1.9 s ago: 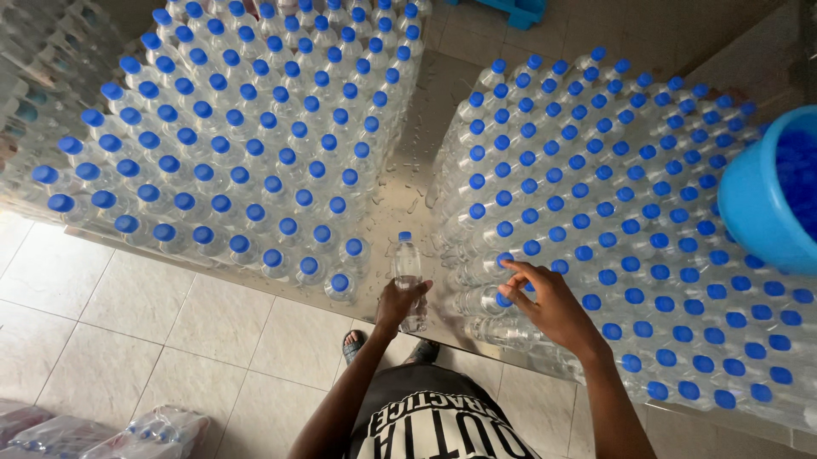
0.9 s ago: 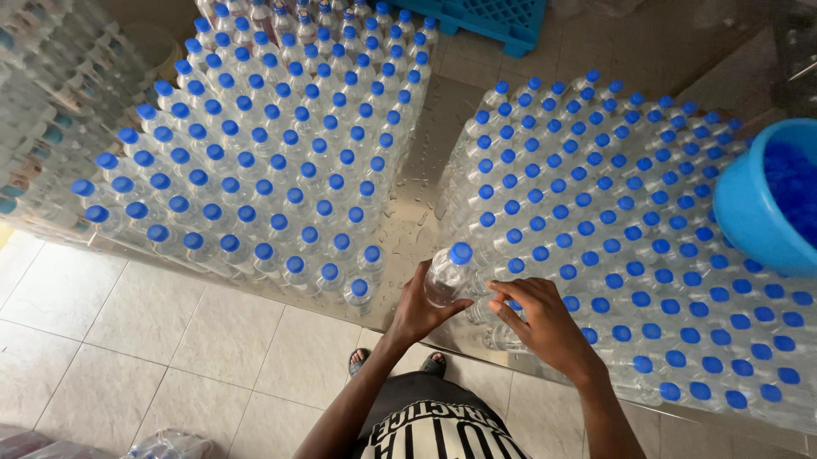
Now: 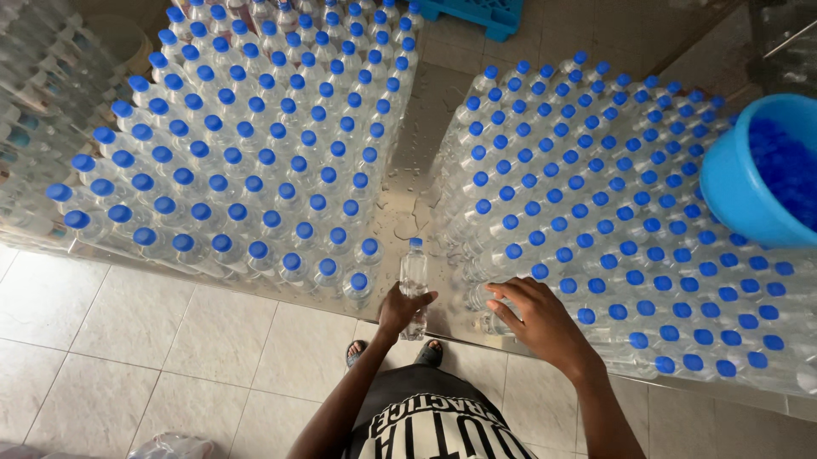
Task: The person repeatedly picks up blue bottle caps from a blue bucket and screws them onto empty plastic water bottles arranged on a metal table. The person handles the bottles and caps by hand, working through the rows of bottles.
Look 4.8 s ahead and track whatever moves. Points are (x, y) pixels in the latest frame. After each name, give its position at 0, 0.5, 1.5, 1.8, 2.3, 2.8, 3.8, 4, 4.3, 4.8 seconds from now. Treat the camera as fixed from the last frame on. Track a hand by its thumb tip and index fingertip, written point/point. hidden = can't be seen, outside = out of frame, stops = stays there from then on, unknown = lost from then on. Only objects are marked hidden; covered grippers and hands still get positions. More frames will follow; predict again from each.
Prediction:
clear bottle with blue cap: (414, 286) (455, 294) (500, 336) (464, 281) (413, 248) (381, 238) stops
clear bottle with blue cap: hidden hidden hidden hidden hidden hidden (476, 256) (490, 269) (488, 275) (481, 305)
left hand: (441, 295)/(405, 282) (459, 328)/(444, 287) (513, 363)/(508, 321) (454, 302)/(449, 267) (446, 279)/(397, 250) (428, 304)/(420, 282) (490, 283)/(473, 235) (487, 294)/(484, 249) (484, 304)/(484, 261) (476, 341)/(482, 300)
right hand: (490, 306)/(483, 290) (493, 283)/(481, 258) (540, 284)/(563, 303) (511, 255)/(512, 259) (412, 227)/(418, 220) (389, 223)/(397, 207) (502, 257)/(488, 235) (512, 259)/(521, 257) (521, 273)/(524, 262) (507, 302)/(521, 300)

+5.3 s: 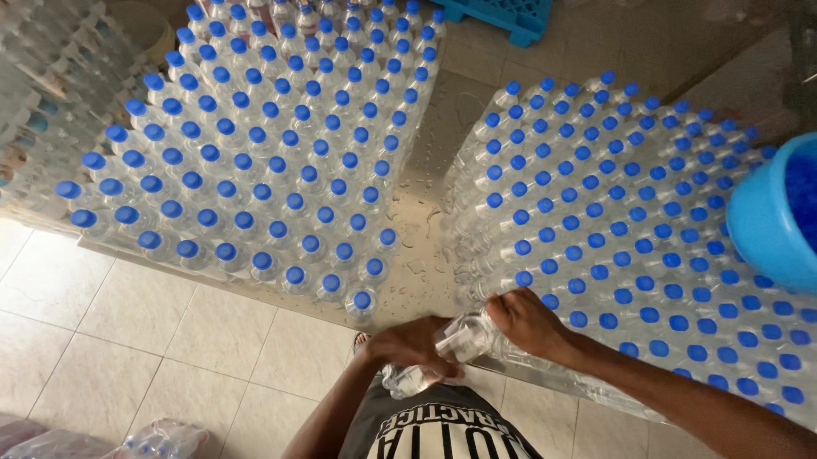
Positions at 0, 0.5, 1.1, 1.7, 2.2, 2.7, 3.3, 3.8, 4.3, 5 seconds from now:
clear bottle with blue cap: (447, 348) (452, 270) (396, 224) stops
clear bottle with blue cap: hidden hidden hidden (468, 231) (467, 265) (485, 288) (471, 341) (457, 301) (439, 223) (407, 198)
left hand: (460, 376)/(463, 348) (467, 293)/(435, 246) (440, 309)/(420, 277) (458, 302)/(440, 271) (478, 290)/(458, 239) (482, 314)/(488, 263) (467, 376)/(497, 341) (443, 316)/(458, 274) (461, 300)/(429, 246) (441, 325)/(428, 288)
right hand: (489, 296)/(512, 328) (457, 253)/(457, 249) (389, 213)/(394, 202) (480, 218)/(480, 202) (484, 266)/(479, 246) (514, 279)/(517, 266) (513, 337)/(516, 305) (495, 270)/(520, 285) (438, 206)/(444, 198) (480, 168)/(489, 155)

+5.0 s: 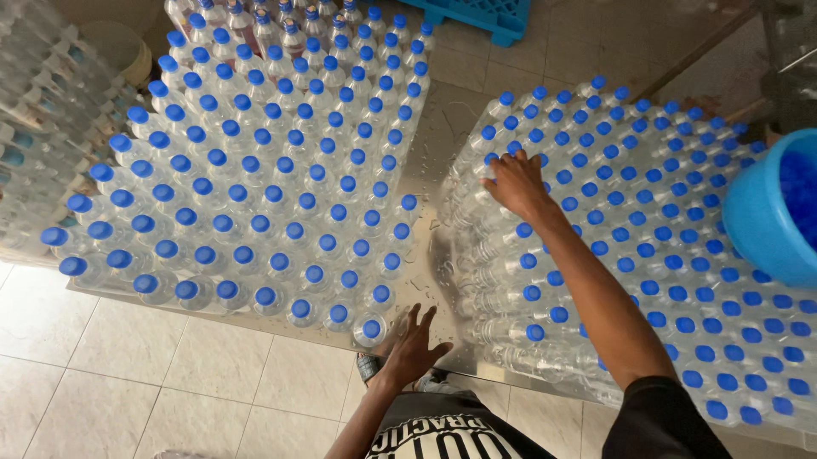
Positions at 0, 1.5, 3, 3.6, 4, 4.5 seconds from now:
clear bottle with blue cap: (477, 209) (499, 317) (492, 306) (437, 208) (413, 191) (413, 191)
left hand: (451, 346)/(434, 307) (497, 340)/(498, 291) (491, 323)/(492, 277) (475, 311)/(446, 255) (464, 325)/(447, 273) (471, 315)/(455, 272)
right hand: (478, 183)/(487, 169) (534, 333)/(523, 294) (527, 265)/(544, 277) (436, 189)/(442, 177) (403, 178)/(410, 167) (479, 181)/(484, 166)

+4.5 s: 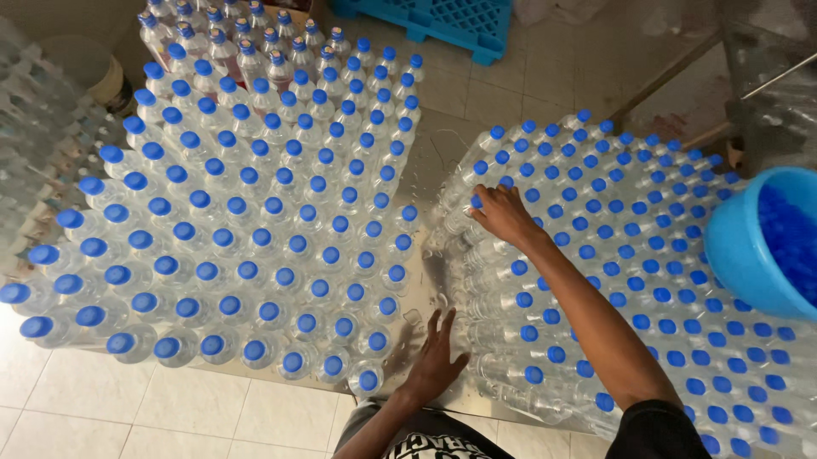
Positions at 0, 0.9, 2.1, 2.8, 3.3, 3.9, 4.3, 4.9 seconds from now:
clear bottle with blue cap: (463, 224) (510, 341) (471, 351) (434, 212) (413, 203) stops
clear bottle with blue cap: (465, 187) (465, 187) (465, 187) (465, 187) (465, 187) (462, 192) (467, 259) (502, 350)
left hand: (469, 354)/(452, 309) (509, 365)/(498, 317) (476, 371)/(474, 328) (480, 366)/(452, 307) (477, 357)/(457, 306) (474, 350)/(457, 306) (479, 322)/(444, 274) (499, 366)/(491, 314)
right hand: (472, 213)/(477, 199) (539, 347)/(543, 323) (521, 313)/(538, 320) (427, 193)/(432, 191) (406, 187)/(406, 190) (473, 179)/(475, 163) (479, 260)/(479, 243) (539, 356)/(526, 335)

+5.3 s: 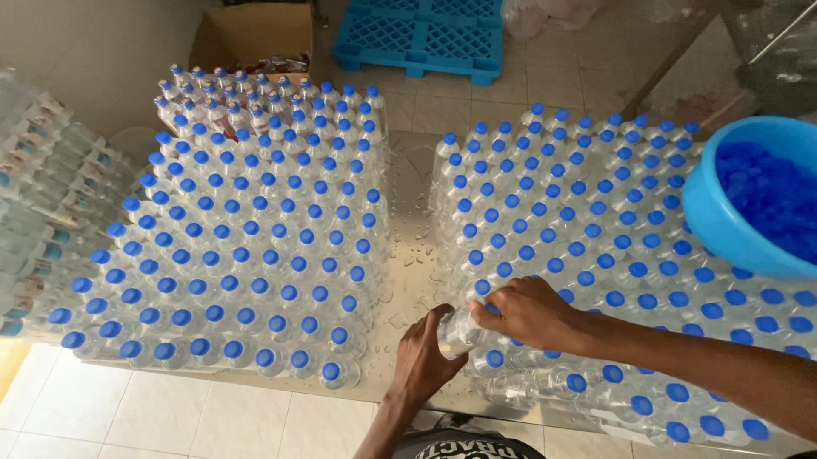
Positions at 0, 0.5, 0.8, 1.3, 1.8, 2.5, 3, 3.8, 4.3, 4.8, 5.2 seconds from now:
clear bottle with blue cap: (460, 330) (453, 335) (455, 332) (440, 341) (418, 375) (417, 247) (386, 190) stops
clear bottle with blue cap: (446, 180) (446, 180) (446, 180) (446, 180) (446, 180) (446, 180) (446, 180) (446, 189) (411, 247) (424, 311) (424, 310)
left hand: (467, 351)/(450, 309) (455, 356)/(444, 317) (453, 357)/(444, 316) (441, 367)/(437, 327) (411, 414)/(435, 384) (444, 305)/(396, 247) (407, 341)/(385, 295) (427, 348)/(416, 305) (440, 300)/(387, 249) (447, 323)/(418, 300) (445, 321)/(420, 302)
right hand: (473, 306)/(515, 318) (479, 331)/(481, 308) (468, 294)/(515, 319) (460, 328)/(492, 340) (444, 350)/(465, 350) (418, 222)/(420, 223) (376, 177)/(387, 178) (448, 172)/(453, 160) (421, 237)/(421, 221) (477, 265)/(471, 244) (524, 291)/(515, 282)

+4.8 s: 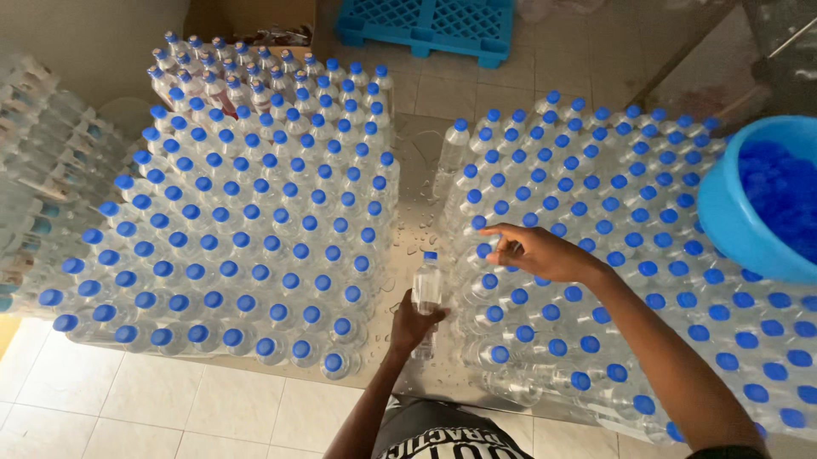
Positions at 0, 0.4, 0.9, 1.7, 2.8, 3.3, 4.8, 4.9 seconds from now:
clear bottle with blue cap: (426, 300) (428, 298) (434, 293) (443, 330) (465, 385) (448, 255) (381, 143) (381, 143)
clear bottle with blue cap: (449, 159) (449, 159) (449, 159) (449, 159) (449, 159) (449, 159) (424, 184) (416, 212)
left hand: (450, 313)/(421, 288) (448, 311)/(423, 290) (453, 318)/(427, 287) (450, 361)/(445, 304) (464, 416)/(478, 390) (470, 296)/(419, 238) (415, 288)/(386, 243) (430, 284)/(389, 231)
right hand: (488, 257)/(481, 235) (535, 285)/(525, 275) (491, 278)/(484, 271) (457, 292)/(509, 306) (508, 331)/(530, 344) (446, 230)/(450, 233) (436, 181)/(437, 169) (431, 211)/(431, 195)

